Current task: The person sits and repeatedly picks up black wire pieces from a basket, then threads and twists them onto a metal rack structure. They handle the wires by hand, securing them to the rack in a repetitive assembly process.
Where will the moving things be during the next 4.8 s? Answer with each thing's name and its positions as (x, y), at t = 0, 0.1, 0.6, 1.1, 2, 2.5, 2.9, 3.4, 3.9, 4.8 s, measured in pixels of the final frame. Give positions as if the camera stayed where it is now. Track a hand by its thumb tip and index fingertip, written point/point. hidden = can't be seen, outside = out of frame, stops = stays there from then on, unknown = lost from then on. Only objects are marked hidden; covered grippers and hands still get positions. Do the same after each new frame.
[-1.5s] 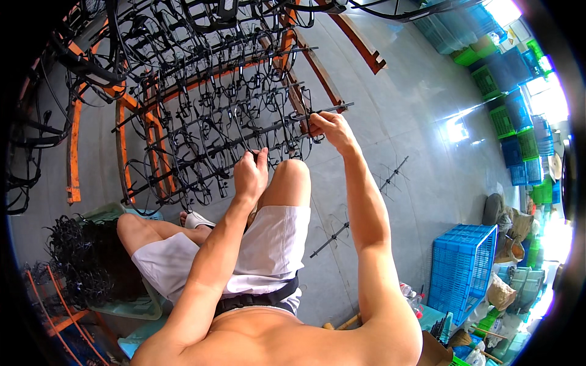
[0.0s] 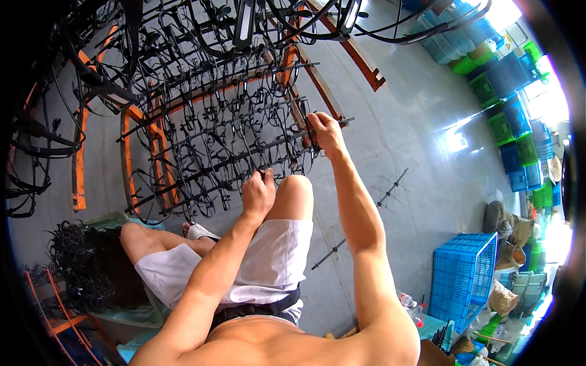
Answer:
black curved plastic frame: hidden hidden hidden hidden (159, 255) (127, 272) (111, 250) (114, 240) (144, 202) (166, 178)
bunch of black curved plastic frames: hidden hidden hidden hidden hidden hidden hidden hidden (77, 242) (112, 261)
left hand: (270, 169)/(266, 178) (271, 170)/(266, 178) (270, 170)/(265, 177) (277, 174)/(273, 180) (157, 252)/(149, 254) (110, 263)/(114, 262) (102, 276)/(95, 272) (139, 285)/(144, 279) (93, 242)/(77, 235) (120, 273)/(118, 265)
right hand: (310, 114)/(307, 121) (309, 114)/(306, 121) (316, 118)/(310, 123) (312, 97)/(322, 95) (189, 252)/(184, 238) (135, 278)/(123, 261) (114, 247)/(120, 248) (128, 246)/(127, 252) (163, 228)/(161, 233) (170, 179)/(170, 189)

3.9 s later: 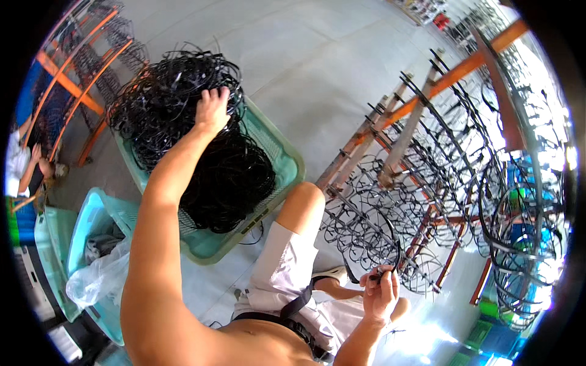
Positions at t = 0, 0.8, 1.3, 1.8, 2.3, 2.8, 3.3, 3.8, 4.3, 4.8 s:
black curved plastic frame: (394, 240) (379, 215) (379, 202) (378, 200) (374, 219) (376, 216) (372, 218) (370, 218) (369, 220) (379, 229)
bunch of black curved plastic frames: (212, 91) (256, 185) (283, 225) (330, 213) (337, 207) (337, 207) (329, 214) (330, 210) (338, 209) (339, 232)
left hand: (225, 116)/(223, 89) (254, 207)/(250, 189) (277, 255)/(284, 240) (347, 241)/(350, 231) (356, 233)/(355, 230) (357, 232)/(355, 229) (350, 236)/(351, 232) (349, 236)/(343, 232) (360, 230)/(353, 226) (352, 238)/(354, 237)
right hand: (389, 273)/(380, 270) (381, 221)/(370, 222) (383, 210)/(372, 209) (381, 207)/(370, 207) (370, 233)/(365, 224) (358, 237)/(369, 224) (358, 237)/(363, 228) (354, 240)/(362, 231) (349, 238)/(358, 230) (351, 257)/(358, 248)

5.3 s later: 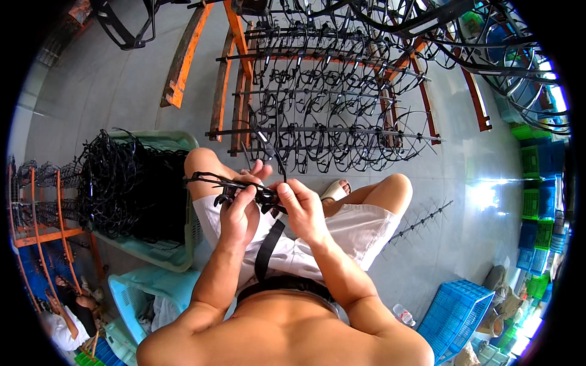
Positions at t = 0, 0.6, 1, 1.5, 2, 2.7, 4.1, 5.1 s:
bunch of black curved plastic frames: (236, 188) (235, 186) (237, 178) (234, 167) (234, 167) (233, 157) (266, 158) (256, 145)
black curved plastic frame: (277, 174) (319, 121) (300, 116) (298, 124) (298, 131) (296, 131) hidden hidden
black curved plastic frame: hidden hidden hidden hidden hidden hidden (326, 114) (327, 127)
left hand: (249, 188)/(255, 181) (276, 173)/(267, 155) (276, 158)/(270, 154) (275, 152)/(270, 150) (276, 153)/(271, 151) (272, 151)/(268, 148) (303, 159)/(295, 153) (303, 148)/(293, 140)
right hand: (280, 188)/(274, 190) (326, 129)/(321, 125) (308, 107)/(304, 109) (308, 139)/(306, 131) (308, 154)/(311, 143) (296, 154)/(308, 139) (341, 105)/(335, 110) (337, 147)/(340, 138)

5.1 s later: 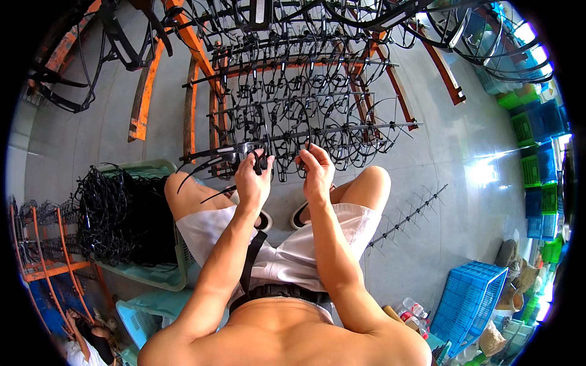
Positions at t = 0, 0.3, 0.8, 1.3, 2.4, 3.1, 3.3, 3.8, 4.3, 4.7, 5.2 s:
bunch of black curved plastic frames: (224, 162) (220, 173) hidden hidden hidden hidden hidden hidden hidden hidden hidden
black curved plastic frame: hidden hidden (372, 166) (319, 121) (322, 131) (327, 133) hidden hidden hidden hidden hidden
black curved plastic frame: hidden hidden (241, 231) (263, 201) (268, 195) (270, 199) (306, 204) (361, 185) (380, 139) (357, 120) (360, 127)
left hand: (269, 157)/(259, 152) (259, 178)/(253, 164) (286, 205)/(289, 199) (305, 158)/(294, 145) (304, 150)/(298, 147) (326, 194)/(308, 158) (342, 214)/(348, 189) (325, 159)/(342, 157) (359, 161)/(357, 147) (356, 155)/(354, 154) (359, 151)/(358, 147)
right hand: (303, 151)/(307, 142) (295, 168)/(306, 147) (376, 174)/(362, 180) (336, 119)/(330, 125) (334, 149)/(330, 145) (324, 200)/(305, 197) (340, 220)/(327, 210) (380, 225)/(368, 217) (402, 140)/(393, 134) (366, 117)/(357, 116) (369, 129)/(359, 125)

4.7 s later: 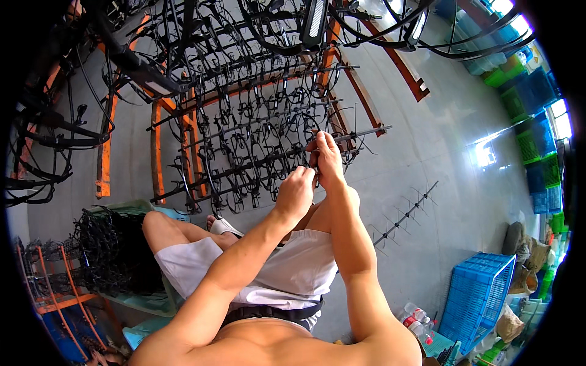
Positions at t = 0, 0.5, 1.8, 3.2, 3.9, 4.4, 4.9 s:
black curved plastic frame: hidden hidden hidden (124, 246) (130, 222) (133, 248) (270, 219)
black curved plastic frame: hidden hidden hidden (142, 254) (157, 246) (160, 272) (169, 239)
left hand: (314, 177)/(311, 176) (314, 173)/(313, 168) (119, 239)/(99, 238) (159, 277)/(141, 257) (150, 253)/(146, 255) (123, 238)/(135, 230) (217, 218)/(215, 208)
right hand: (321, 133)/(312, 133) (326, 145)/(315, 143) (255, 205)/(254, 191) (147, 236)/(147, 233) (146, 211)/(146, 221) (148, 240)/(147, 247) (320, 247)/(303, 245)

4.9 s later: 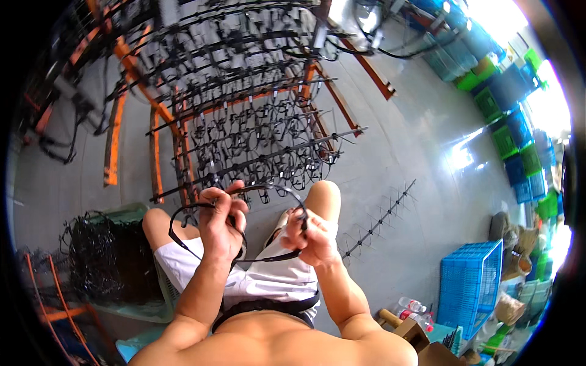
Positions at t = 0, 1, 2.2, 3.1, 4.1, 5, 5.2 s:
black curved plastic frame: (275, 188) (312, 135) (320, 141) hidden hidden hidden hidden
black curved plastic frame: (179, 220) (328, 187) (324, 186) (330, 129) (336, 135) (334, 129) (340, 138)
left hand: (224, 198)/(222, 189) (303, 169)/(299, 162) (293, 188)/(297, 168) (329, 158)/(324, 156) (329, 155)/(325, 154) (317, 175)/(313, 161) (190, 192)/(188, 184)
right hand: (316, 220)/(300, 220) (322, 128)/(317, 133) (363, 174)/(357, 175) (345, 120)/(340, 125) (352, 148)/(347, 139) (350, 142)/(353, 133) (366, 134)/(363, 126)

